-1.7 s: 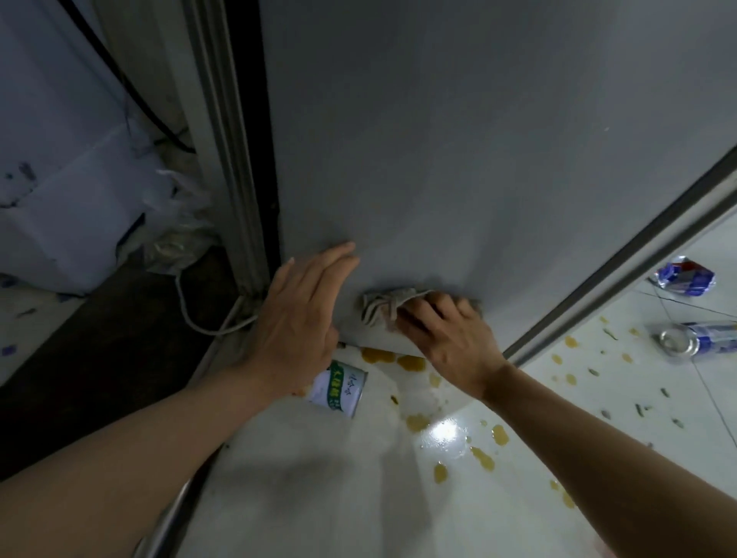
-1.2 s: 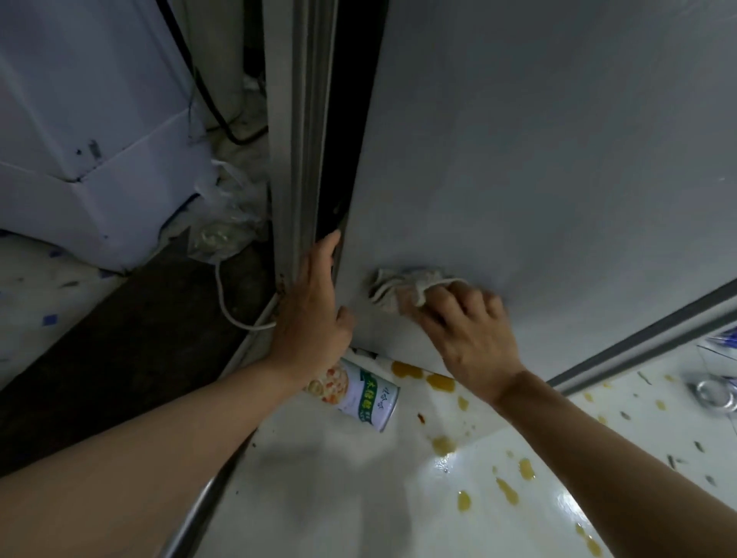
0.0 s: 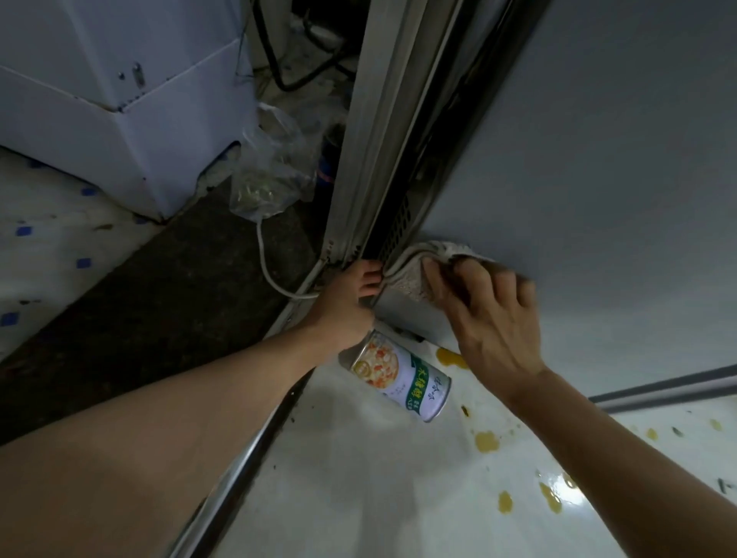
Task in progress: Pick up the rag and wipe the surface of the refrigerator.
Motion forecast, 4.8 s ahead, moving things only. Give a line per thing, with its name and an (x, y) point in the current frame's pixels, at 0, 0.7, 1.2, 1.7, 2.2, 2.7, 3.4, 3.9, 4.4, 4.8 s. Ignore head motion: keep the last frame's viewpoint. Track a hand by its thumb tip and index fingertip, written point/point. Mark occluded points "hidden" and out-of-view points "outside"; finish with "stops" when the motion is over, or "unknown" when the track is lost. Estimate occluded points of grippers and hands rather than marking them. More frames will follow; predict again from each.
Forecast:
grey cloth rag: (432, 265) (450, 293) (479, 323) (481, 352) (517, 373) (613, 386) (683, 385) (596, 398) outside outside
left hand: (365, 317)/(381, 267) (369, 330)/(381, 281) (392, 344)/(396, 284) (447, 373)/(451, 308) (440, 392)/(486, 347) (532, 389)/(578, 369) (552, 379)/(609, 358) (552, 364)/(630, 364) (637, 334)/(734, 329) outside
right hand: (464, 289)/(442, 254) (482, 312)/(460, 278) (498, 338)/(474, 310) (509, 388)/(476, 359) (558, 414)/(512, 374) (629, 411)/(595, 377) (693, 401)/(666, 375) (615, 425)/(596, 410) outside outside

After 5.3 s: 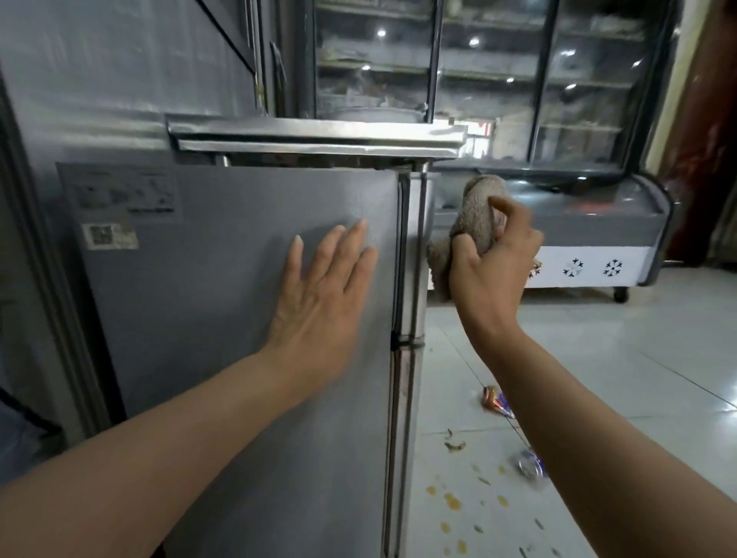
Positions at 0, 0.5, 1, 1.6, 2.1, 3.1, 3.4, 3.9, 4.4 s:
grey cloth rag: (470, 228) (437, 204) (423, 191) (416, 249) (412, 334) (404, 473) (400, 502) (396, 556) outside
left hand: (335, 306)/(367, 236) (360, 234)/(381, 159) (370, 242)/(378, 169) (352, 290)/(368, 225) (348, 369)/(370, 321) (346, 461)/(374, 428) (344, 495)/(373, 467) (337, 532)/(365, 506) outside/(360, 532)
right hand: (469, 238)/(489, 196) (410, 201)/(454, 173) (409, 169)/(440, 165) (422, 232)/(436, 242) (413, 319)/(427, 329) (399, 463)/(416, 464) (397, 490)/(413, 488) (393, 544)/(410, 546) (391, 557)/(410, 549)

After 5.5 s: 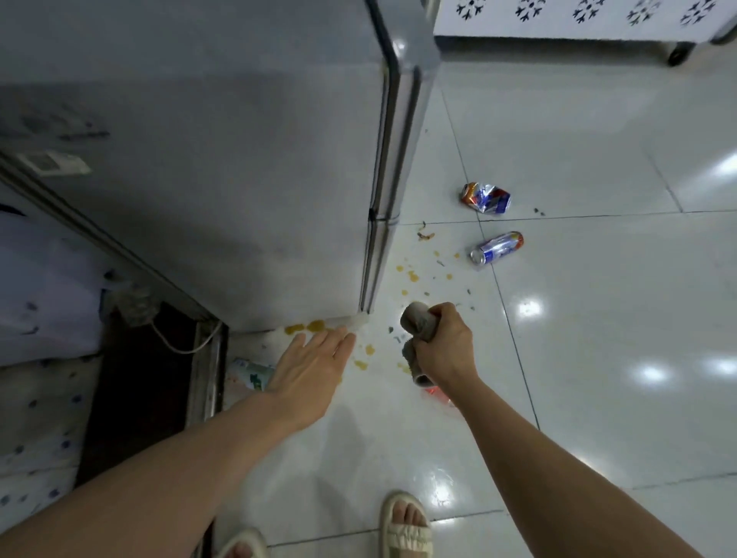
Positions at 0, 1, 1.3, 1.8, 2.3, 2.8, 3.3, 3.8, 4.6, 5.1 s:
grey cloth rag: (418, 334) outside outside outside outside outside (420, 31) (427, 62) (395, 173) (392, 160)
left hand: (319, 371)/(353, 320) outside outside outside (590, 19)/outside (483, 90)/(429, 52) (429, 127)/(410, 77) (422, 161)/(421, 107) (412, 216)/(401, 203) (424, 167)/(428, 125)
right hand: (429, 344)/(424, 320) outside outside outside outside outside (425, 86)/(417, 7) (414, 119)/(438, 70) (397, 169)/(405, 186) (399, 168)/(401, 185)

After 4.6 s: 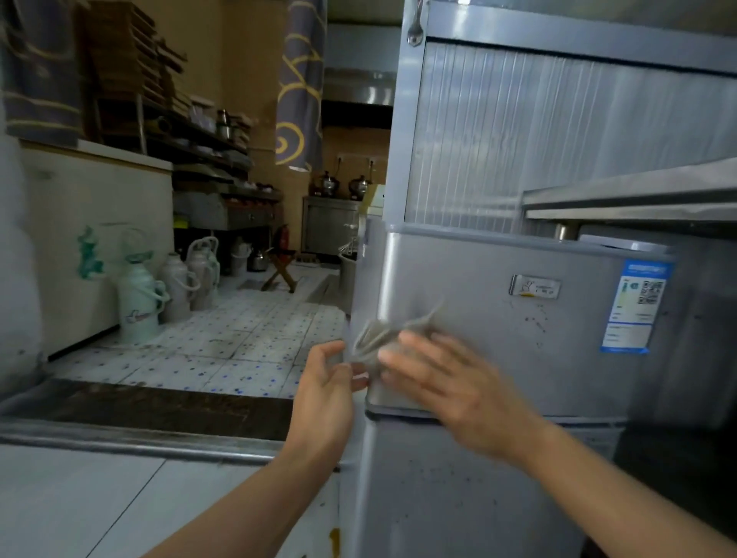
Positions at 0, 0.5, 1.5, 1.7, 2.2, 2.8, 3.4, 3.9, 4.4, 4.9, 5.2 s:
grey cloth rag: (394, 343) (437, 375) (531, 245) (641, 281) (621, 272) (601, 303) (634, 353) (550, 380) (519, 393) (548, 404) (403, 401)
left hand: (345, 361)/(354, 342) (390, 338)/(390, 273) (439, 303)/(473, 227) (445, 294)/(475, 230) (454, 299)/(478, 231) (468, 291)/(473, 228) (459, 354)/(468, 292) (445, 388)/(462, 327) (397, 427)/(413, 369) (365, 449)/(376, 382) (354, 459)/(364, 388)
right hand: (424, 378)/(385, 358) (453, 414)/(412, 396) (525, 289)/(516, 252) (615, 321)/(640, 267) (607, 322)/(626, 261) (586, 350)/(601, 300) (610, 398)/(631, 349) (545, 430)/(544, 381) (487, 442)/(506, 396) (516, 457)/(542, 400) (389, 448)/(381, 411)

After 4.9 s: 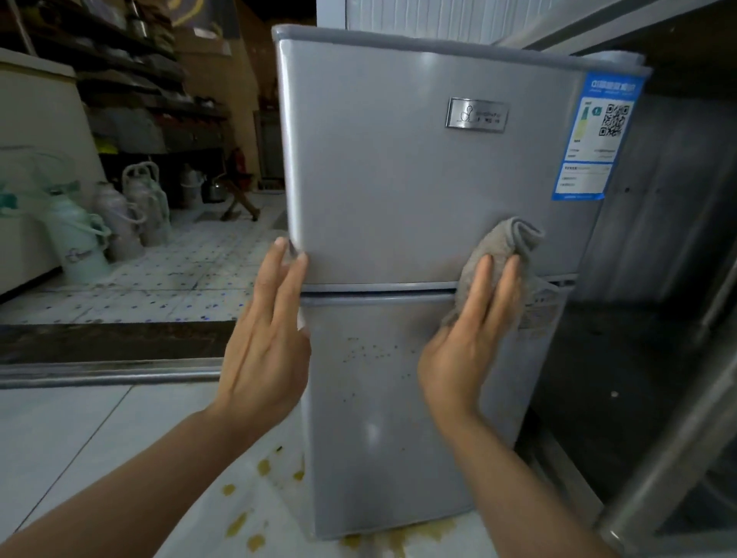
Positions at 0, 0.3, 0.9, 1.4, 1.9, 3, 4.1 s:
grey cloth rag: (497, 262) (334, 273) (325, 360) (359, 325) (421, 298) (525, 303) (527, 391)
left hand: (299, 330)/(301, 255) (284, 340)/(283, 261) (273, 405)/(253, 347) (303, 404)/(299, 334) (329, 411)/(331, 328) (410, 406)/(440, 344) (393, 431)/(430, 381)
right hand: (464, 322)/(490, 259) (323, 324)/(310, 287) (333, 385)/(299, 372) (374, 354)/(340, 340) (436, 313)/(413, 300) (544, 310)/(535, 297) (526, 422)/(528, 399)

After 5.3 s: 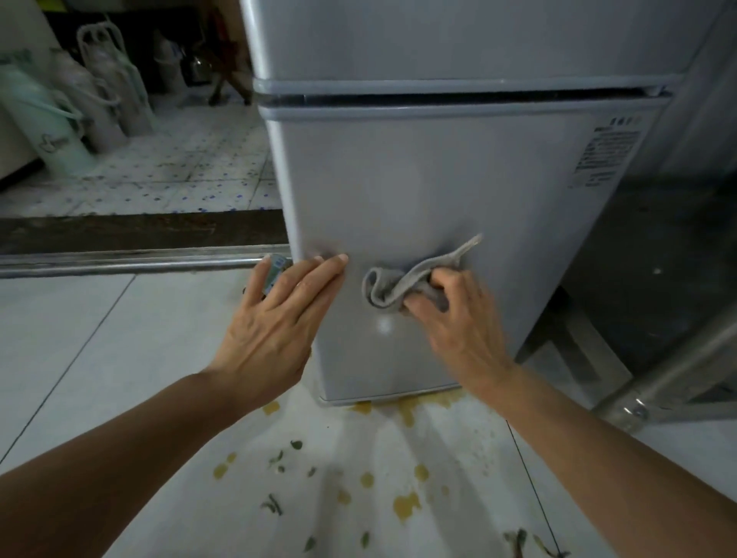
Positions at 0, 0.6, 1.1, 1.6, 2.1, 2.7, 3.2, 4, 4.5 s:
grey cloth rag: (415, 285) (356, 294) (315, 322) (300, 273) (311, 309) (376, 331) (425, 353) (532, 282) (534, 324)
left hand: (290, 336)/(330, 268) (285, 333)/(288, 260) (284, 368)/(274, 315) (280, 370)/(276, 325) (284, 379)/(295, 331) (320, 376)/(313, 330) (358, 386)/(371, 326) (423, 352)/(452, 322) (415, 369)/(439, 345)
right hand: (418, 290)/(402, 284) (365, 301)/(353, 294) (317, 338)/(300, 326) (302, 297)/(287, 282) (321, 324)/(309, 315) (395, 335)/(377, 335) (452, 367)/(434, 364) (541, 279)/(541, 284) (539, 348)/(534, 327)

